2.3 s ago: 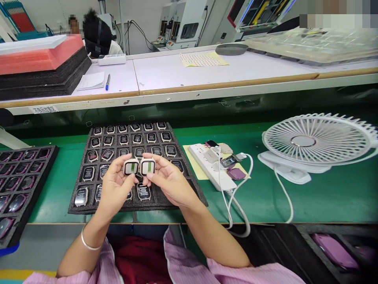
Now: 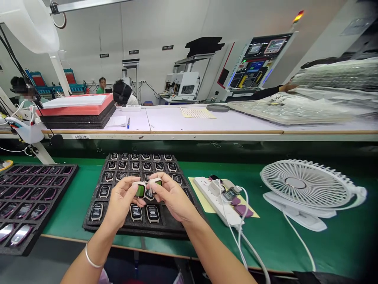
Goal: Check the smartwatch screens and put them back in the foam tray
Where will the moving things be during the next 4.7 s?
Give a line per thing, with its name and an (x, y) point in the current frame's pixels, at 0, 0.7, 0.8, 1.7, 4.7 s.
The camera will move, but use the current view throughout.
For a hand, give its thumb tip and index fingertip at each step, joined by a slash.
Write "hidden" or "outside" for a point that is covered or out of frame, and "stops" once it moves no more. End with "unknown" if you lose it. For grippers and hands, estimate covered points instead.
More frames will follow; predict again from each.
silver smartwatch: (139, 190) (143, 180) (141, 180) (155, 188) hidden
silver smartwatch: (156, 185) (157, 179) (155, 178) (173, 188) hidden
black foam tray of watches: (141, 188) (141, 188) (141, 188) (141, 188) (4, 207)
left hand: (140, 183)/(140, 180) (145, 189)/(141, 170) (143, 189)/(140, 169) (164, 198)/(155, 178) unknown
right hand: (150, 182)/(149, 180) (151, 188)/(151, 171) (152, 188)/(150, 170) (177, 190)/(168, 174) (50, 191)/(53, 181)

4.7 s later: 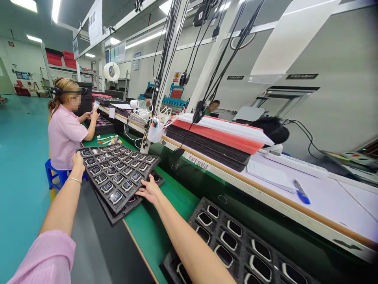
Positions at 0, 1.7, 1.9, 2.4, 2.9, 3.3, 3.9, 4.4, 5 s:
black foam tray of watches: (117, 170) (222, 190) stops
black foam tray of watches: (242, 260) outside outside outside stops
silver smartwatch: (213, 211) (213, 211) (213, 211) (216, 205) (345, 240) (325, 237) (337, 239) (356, 251) (370, 258)
silver smartwatch: (234, 228) (234, 228) (234, 228) (233, 221) outside outside outside outside outside
right hand: (140, 180)/(144, 172) outside outside (228, 225)/(233, 222) outside outside outside outside outside

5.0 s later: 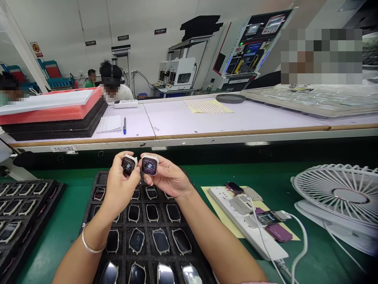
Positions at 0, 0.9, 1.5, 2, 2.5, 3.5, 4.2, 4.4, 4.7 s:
right hand: (157, 167)/(142, 156) (157, 168)/(142, 156) (157, 169)/(141, 156) (156, 168)/(141, 156) (156, 167)/(141, 155) (149, 157)/(142, 149) (148, 169)/(138, 153) stops

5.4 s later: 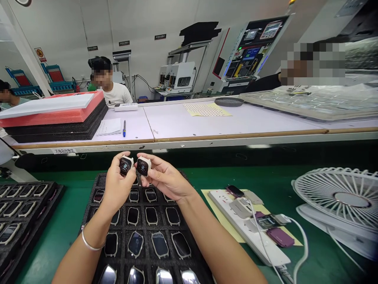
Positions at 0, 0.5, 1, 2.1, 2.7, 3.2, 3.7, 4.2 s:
silver smartwatch: (126, 166) (126, 166) (127, 166) (128, 166) (128, 163) (133, 163) (135, 163) (135, 165)
silver smartwatch: (143, 166) (146, 165) (148, 166) (148, 167) (146, 163) (149, 161) stops
left hand: (135, 167)/(129, 154) (136, 167)/(130, 153) (137, 169)/(132, 155) (138, 168)/(132, 155) (137, 163)/(130, 153) (134, 159)/(131, 151) (138, 165)/(135, 153) (137, 167)/(135, 155)
right hand: (147, 171)/(138, 156) (151, 169)/(140, 154) (155, 168)/(141, 154) (155, 169)/(141, 155) (148, 160)/(141, 153) (150, 159)/(146, 151) (150, 166)/(146, 154) (150, 168)/(146, 154)

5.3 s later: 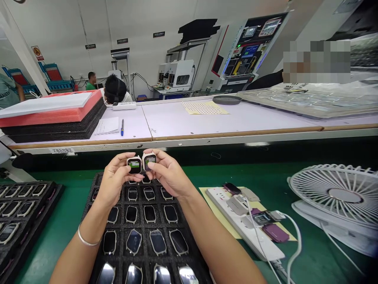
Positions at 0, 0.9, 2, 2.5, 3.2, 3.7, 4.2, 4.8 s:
silver smartwatch: (134, 166) (134, 166) (134, 163) (131, 165) (125, 169) (125, 161) (126, 160) (120, 135)
silver smartwatch: (150, 162) (150, 163) (149, 161) (154, 182) (163, 167) (151, 156) (152, 158) (142, 134)
right hand: (146, 163)/(144, 153) (147, 164)/(144, 154) (148, 168)/(144, 154) (161, 199)/(146, 164) (177, 183)/(157, 149) (156, 159)/(149, 145) (158, 149)/(148, 148) (149, 119)/(139, 122)

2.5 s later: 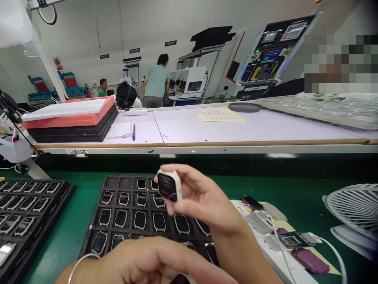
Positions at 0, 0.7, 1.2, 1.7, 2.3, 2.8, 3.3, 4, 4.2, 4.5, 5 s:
silver smartwatch: (143, 169) (139, 172) (137, 165) (138, 163) (135, 139) (133, 129) (132, 132) (138, 157) (139, 169) stops
silver smartwatch: (169, 186) (179, 172) (165, 161) (165, 163) (157, 138) (163, 123) (166, 126) (165, 154) (161, 168) stops
right hand: (177, 204)/(161, 168) (194, 189)/(172, 154) (170, 164)/(162, 150) (172, 154)/(161, 153) (165, 124)/(154, 127) (166, 137)/(159, 108) (170, 143)/(159, 107) (164, 170)/(158, 138) (160, 178)/(157, 153) (154, 173)/(154, 157) (152, 175)/(154, 155)

